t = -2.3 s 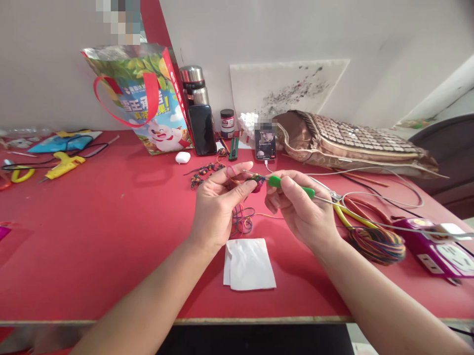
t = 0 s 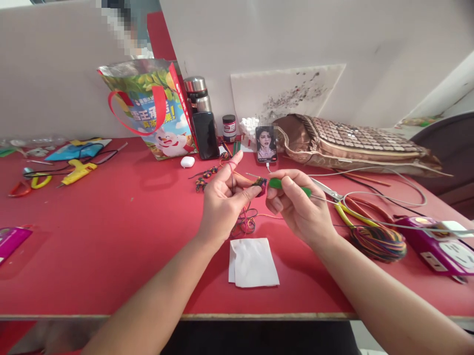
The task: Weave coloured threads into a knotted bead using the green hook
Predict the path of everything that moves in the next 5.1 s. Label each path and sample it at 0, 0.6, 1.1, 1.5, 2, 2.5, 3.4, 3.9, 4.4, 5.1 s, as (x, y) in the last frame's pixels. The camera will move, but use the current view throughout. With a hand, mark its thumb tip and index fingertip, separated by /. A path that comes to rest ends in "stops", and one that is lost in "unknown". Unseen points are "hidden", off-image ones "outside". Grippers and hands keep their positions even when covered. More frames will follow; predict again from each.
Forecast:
green-handled crochet hook: (290, 187) (288, 192) (286, 190) (283, 193) (288, 194) (283, 194) (287, 199) (284, 213) (278, 204) (279, 193)
knotted bead with multicoloured thread: (261, 186) (259, 191) (263, 189) (263, 201) (260, 205) (257, 200) (260, 200) (259, 206) (252, 199) (256, 198)
left hand: (267, 185)/(249, 153) (269, 191)/(233, 143) (268, 187)/(251, 156) (270, 204)/(268, 163) (267, 210)/(278, 165) (267, 203)/(264, 156) (272, 190)/(267, 156) (263, 194)/(262, 157) (259, 188)/(257, 155) (266, 196)/(267, 161)
right hand: (283, 176)/(272, 178) (278, 182)/(270, 185) (280, 178)/(270, 180) (281, 171)/(273, 190) (285, 170)/(276, 192) (284, 175)/(272, 190) (272, 189)/(263, 174) (234, 216)/(247, 218) (249, 223)/(259, 187) (282, 181)/(272, 188)

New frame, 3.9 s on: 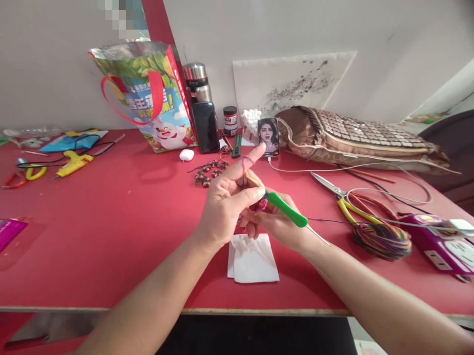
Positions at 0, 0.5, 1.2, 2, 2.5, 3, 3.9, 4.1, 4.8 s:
green-handled crochet hook: (286, 208) (281, 199) (283, 187) (300, 187) (307, 189) (293, 199) (305, 195) (311, 188) (305, 188)
knotted bead with multicoloured thread: (261, 201) (254, 193) (258, 193) (258, 193) (254, 190) (262, 188) (251, 187) (254, 191) (265, 195)
left hand: (265, 188)/(265, 149) (261, 182)/(260, 147) (269, 191)/(270, 153) (264, 200)/(277, 157) (261, 194)/(275, 158) (276, 186)/(261, 158) (255, 188)/(268, 161) (256, 191)/(273, 163) (272, 191)/(276, 157)
right hand: (234, 211)/(247, 213) (250, 218)/(260, 181) (286, 174)/(275, 182) (295, 172)/(291, 185) (291, 172)/(287, 185) (269, 195)/(266, 189) (283, 183)/(282, 192) (287, 177)/(289, 187) (291, 177)/(290, 188)

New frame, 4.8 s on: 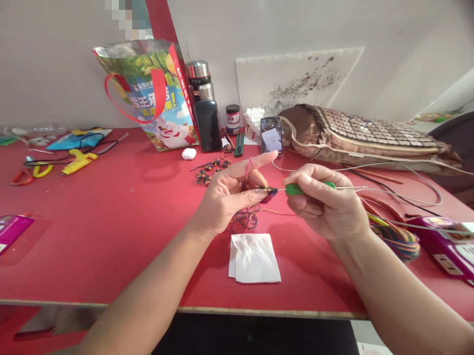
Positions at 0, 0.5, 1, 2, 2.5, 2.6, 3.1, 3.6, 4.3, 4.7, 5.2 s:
green-handled crochet hook: (310, 188) (304, 191) (300, 182) (297, 187) (297, 182) (294, 186) (290, 193) (291, 187) (287, 190) (294, 186) (295, 190)
knotted bead with multicoloured thread: (268, 194) (269, 189) (266, 186) (264, 185) (267, 183) (266, 185) (264, 185) (262, 181) (260, 188) (264, 182) (265, 184)
left hand: (275, 190)/(280, 156) (279, 189)/(275, 153) (277, 188)/(271, 156) (275, 182)/(264, 151) (276, 179)/(264, 147) (276, 182)/(263, 145) (268, 177)/(249, 140) (266, 175)/(256, 151) (261, 181)/(251, 151) (268, 178)/(259, 155) (271, 182)/(258, 148)
right hand: (295, 176)/(293, 188) (293, 182)/(284, 184) (293, 173)/(284, 175) (291, 176)/(280, 178) (291, 168)/(280, 172) (287, 172)/(277, 175) (276, 182)/(273, 178) (284, 175)/(275, 175) (279, 180)/(270, 178) (285, 174)/(276, 173) (286, 180)/(276, 176)

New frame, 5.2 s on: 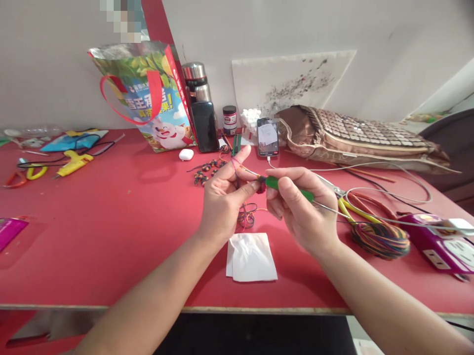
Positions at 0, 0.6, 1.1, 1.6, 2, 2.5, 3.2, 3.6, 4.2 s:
green-handled crochet hook: (289, 189) (291, 187) (286, 190) (290, 193) (297, 190) (300, 190) (310, 190) (319, 188) (317, 184)
knotted bead with multicoloured thread: (261, 184) (262, 183) (261, 185) (260, 187) (256, 184) (254, 182) (252, 185) (254, 191) (261, 200)
left hand: (266, 182)/(253, 149) (270, 178)/(256, 147) (271, 183)/(250, 142) (269, 181)/(253, 144) (263, 176)/(251, 144) (260, 175)/(248, 142) (261, 178)/(254, 148) (269, 189)/(262, 159) (273, 194)/(278, 162)
right hand: (280, 180)/(271, 176) (283, 175)/(274, 174) (272, 177)/(267, 178) (274, 188)/(272, 179) (281, 186)/(278, 179) (283, 186)/(281, 177) (285, 190)/(281, 183) (298, 189)/(293, 184) (312, 184)/(304, 183)

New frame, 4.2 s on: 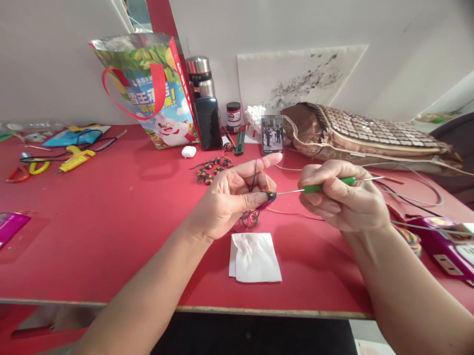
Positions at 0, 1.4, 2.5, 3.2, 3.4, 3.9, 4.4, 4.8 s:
green-handled crochet hook: (329, 184) (300, 180) (307, 180) (310, 181) (312, 181) stops
knotted bead with multicoloured thread: (268, 199) (263, 177) (262, 176) (261, 178) (261, 178) (262, 179) stops
left hand: (282, 194)/(286, 160) (277, 179)/(259, 145) (265, 170)/(262, 139) (262, 169)/(263, 140) (263, 169)/(263, 141) (263, 169)/(265, 143) (267, 167)/(266, 145) (268, 170)/(267, 144)
right hand: (324, 184)/(315, 182) (294, 165)/(278, 164) (300, 166)/(284, 168) (300, 168)/(289, 169) (301, 169)/(289, 172) (297, 171)/(291, 174) (301, 168)/(293, 173) (303, 167)/(292, 172)

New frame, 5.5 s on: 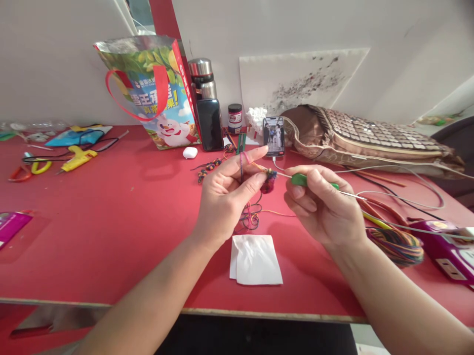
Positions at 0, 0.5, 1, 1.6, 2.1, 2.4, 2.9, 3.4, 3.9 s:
green-handled crochet hook: (313, 183) (297, 182) (291, 185) (297, 183) (293, 183) (296, 183) (303, 185) (308, 186) (296, 181)
knotted bead with multicoloured thread: (269, 180) (266, 181) (267, 187) (264, 180) (260, 176) (259, 178) (259, 180) (259, 181) (269, 180)
left hand: (270, 173)/(268, 150) (270, 173)/(268, 153) (270, 177)/(264, 152) (265, 171)/(259, 145) (258, 168)/(253, 144) (257, 168)/(252, 144) (259, 167)/(256, 146) (261, 167)/(260, 147) (277, 177)/(271, 154)
right hand: (305, 168)/(291, 172) (298, 168)/(282, 171) (296, 171)/(280, 181) (302, 170)/(282, 174) (300, 166)/(279, 170) (298, 170)/(282, 173) (299, 171)/(285, 174) (299, 172)/(288, 176) (297, 167)/(283, 173)

